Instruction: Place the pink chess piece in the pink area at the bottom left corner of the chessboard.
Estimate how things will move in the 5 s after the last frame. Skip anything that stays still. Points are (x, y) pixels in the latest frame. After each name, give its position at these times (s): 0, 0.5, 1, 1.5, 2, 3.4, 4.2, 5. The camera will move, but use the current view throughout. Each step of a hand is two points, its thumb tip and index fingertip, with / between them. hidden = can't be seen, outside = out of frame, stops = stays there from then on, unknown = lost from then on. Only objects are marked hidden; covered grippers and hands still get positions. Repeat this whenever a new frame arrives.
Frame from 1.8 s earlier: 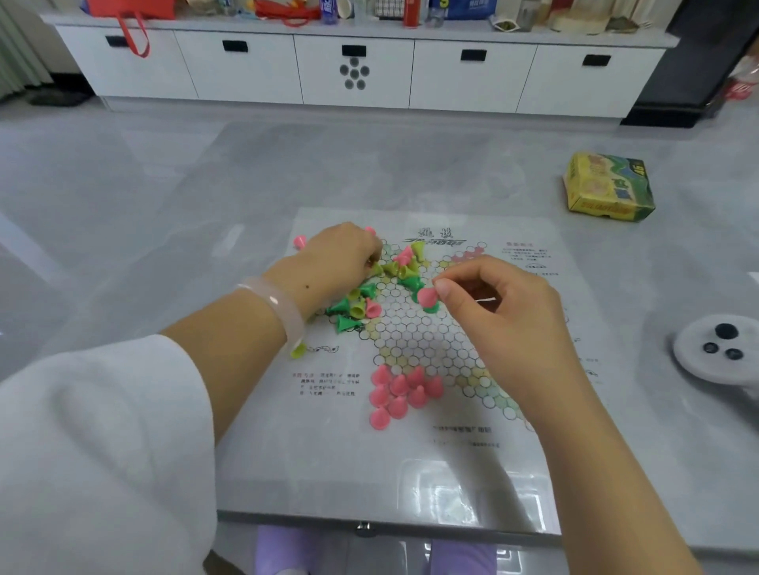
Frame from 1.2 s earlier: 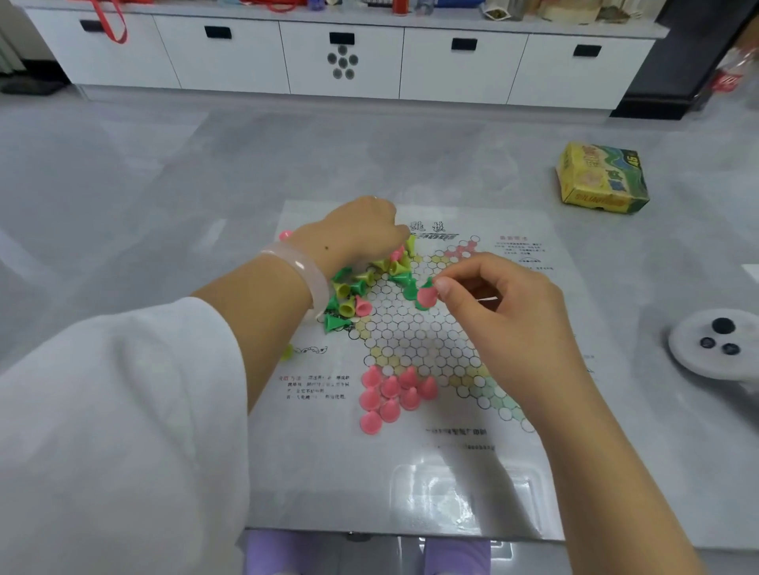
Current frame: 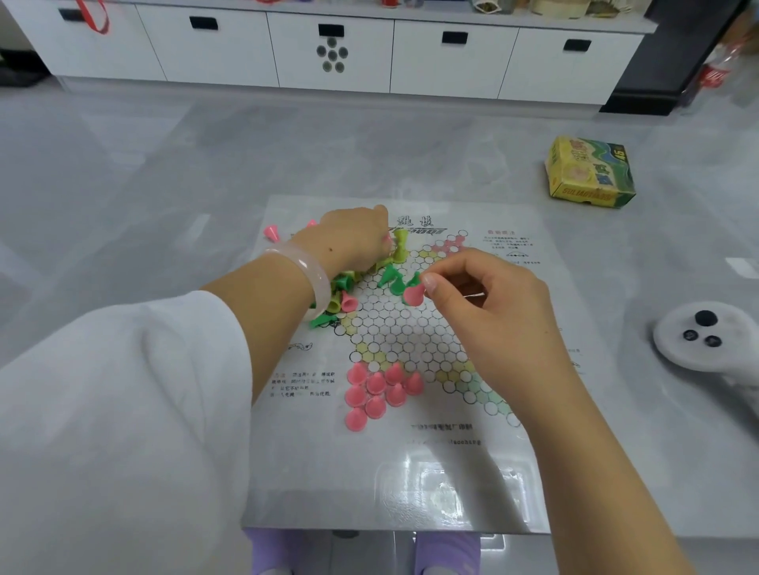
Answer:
pink cone chess piece: (413, 295) (403, 342) (375, 357) (371, 365) stops
pink cone chess piece: hidden (242, 268) (286, 282) (289, 283) (290, 282) (330, 314) (355, 344) (350, 354)
pink cone chess piece: hidden (241, 299) (262, 319) hidden hidden hidden hidden (282, 320)
left hand: (388, 228)/(374, 222) (242, 270)/(242, 282) (273, 264)/(299, 285) (292, 289)/(304, 281) (290, 288)/(304, 279) (325, 293)/(341, 322) (299, 306)/(299, 309) (281, 316)/(301, 295)
right hand: (421, 273)/(411, 287) (401, 319)/(395, 332) (380, 342)/(368, 352) (374, 349)/(365, 359) (374, 349)/(366, 361) (335, 302)/(319, 314) (362, 326)/(354, 340) (356, 339)/(351, 354)

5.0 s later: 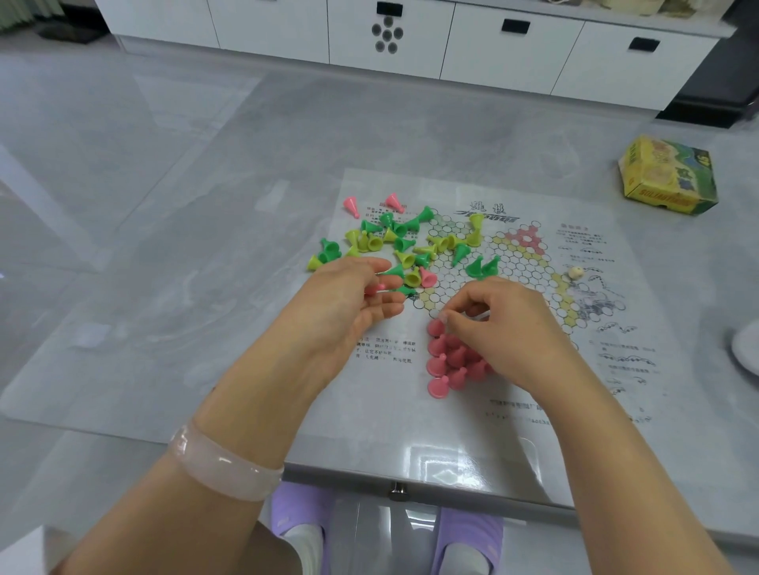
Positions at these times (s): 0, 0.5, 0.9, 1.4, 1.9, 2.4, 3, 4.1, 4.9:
pink cone chess piece: (375, 287) (400, 287) (417, 296) (490, 302) (510, 348) (510, 355) (509, 355) hidden (511, 357)
pink cone chess piece: hidden (384, 291) (402, 301) (390, 283) (376, 262) (374, 261) (379, 263) (444, 301) (493, 268)
left hand: (373, 283)/(396, 265) (406, 272)/(428, 274) (425, 282)/(453, 282) (397, 254)/(401, 266) (375, 239)/(382, 262) (378, 242)/(376, 263) (383, 242)/(377, 263) (447, 267)/(450, 298) (392, 199)/(409, 172)
right hand: (444, 313)/(442, 326) (443, 273)/(431, 273) (425, 281)/(415, 291) (496, 287)/(490, 297) (517, 334)/(513, 343) (512, 341)/(508, 350) (513, 342)/(507, 349) (452, 295)/(448, 301) (500, 256)/(492, 263)

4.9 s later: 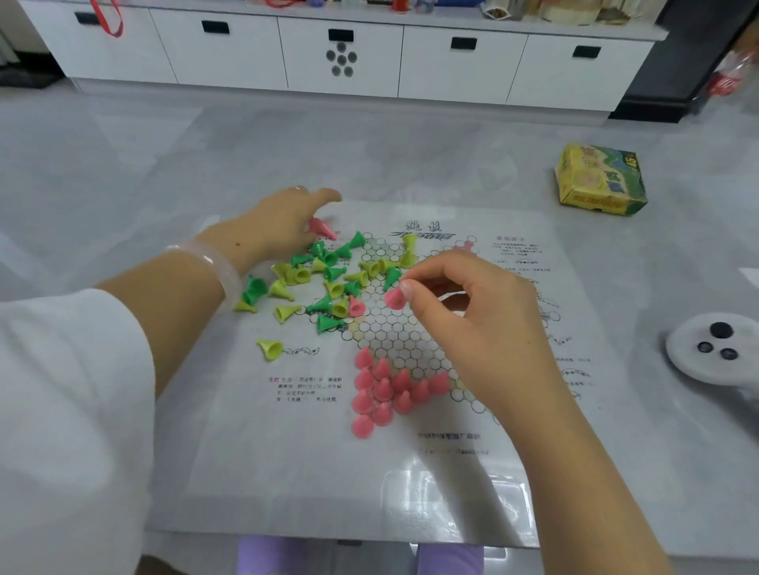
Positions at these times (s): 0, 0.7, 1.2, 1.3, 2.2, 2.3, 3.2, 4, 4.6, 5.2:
pink cone chess piece: (395, 298) (407, 300) (424, 299) (424, 298) (416, 360) (415, 365) (411, 376) stops
pink cone chess piece: (356, 307) (356, 307) (357, 308) (356, 304) (308, 300) (308, 300) (309, 297) (357, 325) (353, 321) (393, 357)
pink cone chess piece: (321, 228) hidden hidden hidden (291, 324) (291, 321) (294, 319) (344, 345) (343, 340) (324, 320)
pink cone chess piece: hidden hidden hidden hidden hidden hidden (282, 343) (327, 367) hidden hidden
left hand: (321, 226)/(339, 197) (298, 208)/(314, 199) (367, 297)/(362, 289) (366, 297)/(357, 291) (308, 303)/(325, 296) (312, 303)/(329, 296) (314, 303)/(334, 294) (347, 314)/(380, 312) (348, 303)/(381, 301) (322, 320)/(331, 297)
right hand: (401, 285)/(392, 293) (415, 282)/(403, 294) (432, 278)/(421, 291) (432, 276)/(421, 291) (427, 342)/(418, 347) (426, 346)/(419, 353) (419, 356)/(413, 362) (370, 313)/(355, 314) (357, 310)/(348, 314) (410, 341)/(399, 352)

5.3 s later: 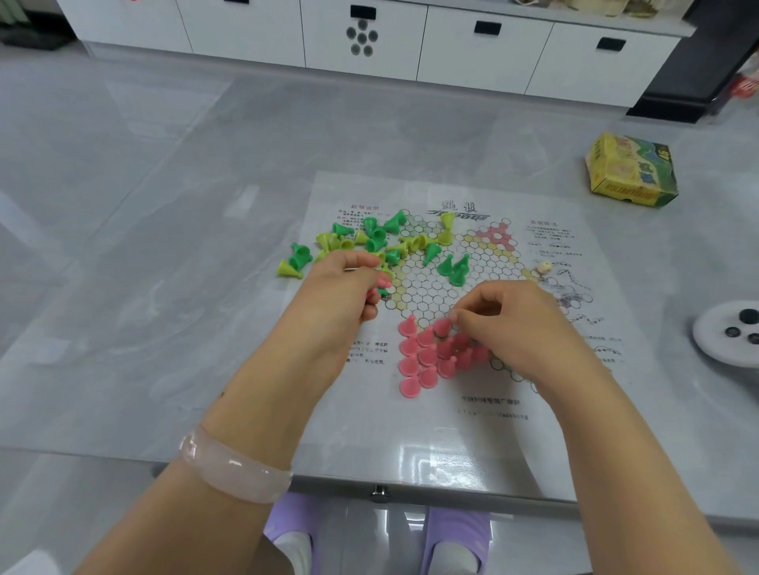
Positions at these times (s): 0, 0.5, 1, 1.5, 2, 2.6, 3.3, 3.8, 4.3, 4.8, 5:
pink cone chess piece: (383, 281) (385, 278) (414, 274) (416, 279) (426, 318) stops
pink cone chess piece: hidden hidden hidden hidden (367, 286) (372, 273) (405, 286) (398, 283) (404, 303) stops
left hand: (374, 284)/(384, 262) (377, 275)/(385, 258) (410, 252)/(419, 280) (416, 254)/(426, 285) (353, 296)/(374, 269) (369, 274)/(380, 261) (398, 280)/(403, 265) (394, 274)/(397, 262) (331, 278)/(325, 253) (317, 275)/(321, 264) (317, 261)/(322, 260)
right hand: (454, 314)/(446, 323) (449, 317)/(441, 326) (443, 265)/(431, 265) (422, 263)/(409, 276) (438, 302)/(428, 313) (436, 305)/(426, 316) (428, 260)/(413, 271) (404, 267)/(393, 281) (417, 291)/(410, 302) (418, 298)/(407, 306) (419, 299)/(408, 307)

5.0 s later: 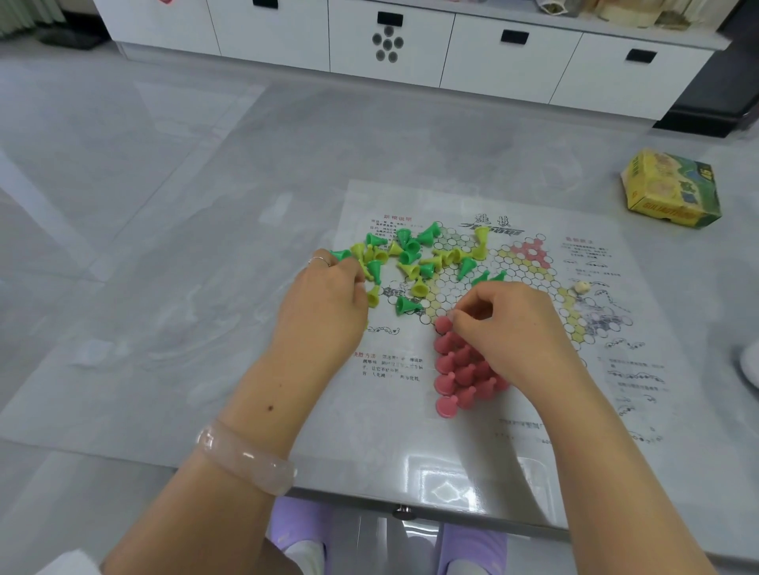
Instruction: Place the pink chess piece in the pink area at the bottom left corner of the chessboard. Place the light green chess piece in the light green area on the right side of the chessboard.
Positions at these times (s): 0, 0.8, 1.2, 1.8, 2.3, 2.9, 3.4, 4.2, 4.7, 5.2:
bunch of light green chess pieces: hidden hidden hidden hidden hidden hidden hidden (377, 286) (394, 289) (417, 294)
dark green cone chess piece: hidden hidden hidden hidden hidden hidden hidden (383, 274) (395, 274) (439, 269)
left hand: (354, 272)/(358, 271) (358, 273)/(362, 272) (357, 273)/(362, 273) (370, 267)/(377, 267) (395, 279)/(401, 261) (368, 285)/(388, 269) (396, 242)/(419, 242) (394, 258)/(407, 248) (400, 248)/(440, 244) (440, 260)/(466, 252)
right hand: (458, 316)/(449, 325) (452, 316)/(444, 326) (456, 317)/(443, 326) (527, 262)/(509, 256) (475, 295)/(491, 248) (447, 260)/(444, 250) (477, 239)/(468, 241) (435, 245)/(420, 243) (395, 281)/(377, 261) (433, 271)/(414, 254)

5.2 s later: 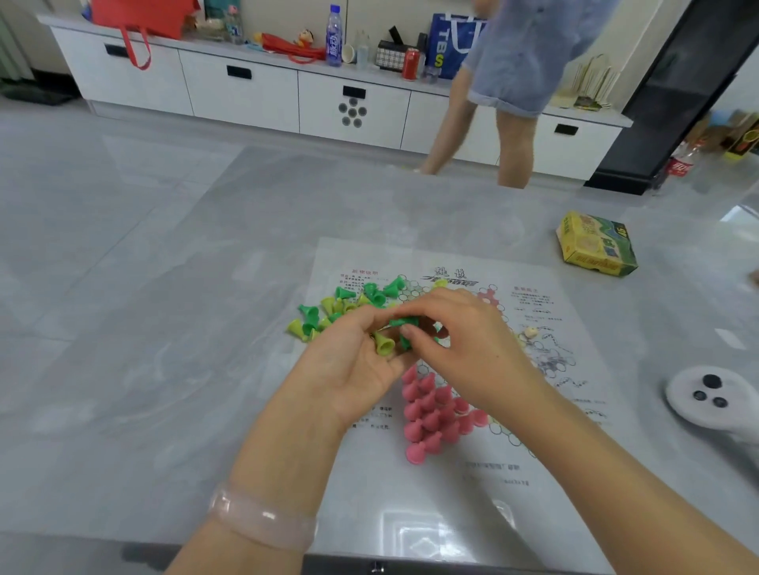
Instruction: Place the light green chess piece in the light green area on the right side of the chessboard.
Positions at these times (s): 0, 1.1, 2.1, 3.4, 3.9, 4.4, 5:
bunch of light green chess pieces: (384, 345) hidden hidden (264, 317) (302, 325) hidden hidden
light green cone chess piece: hidden hidden hidden (349, 318) (340, 276) hidden hidden
dark green cone chess piece: (403, 322) (341, 321) hidden hidden hidden hidden hidden
left hand: (403, 313)/(426, 306) (333, 300)/(358, 294) (314, 302)/(325, 305) (274, 293)/(283, 289) (306, 303)/(321, 297) unknown
right hand: (397, 324)/(380, 308) (332, 324)/(317, 311) (360, 330)/(391, 288) (345, 318)/(335, 304) (342, 277)/(327, 274) unknown

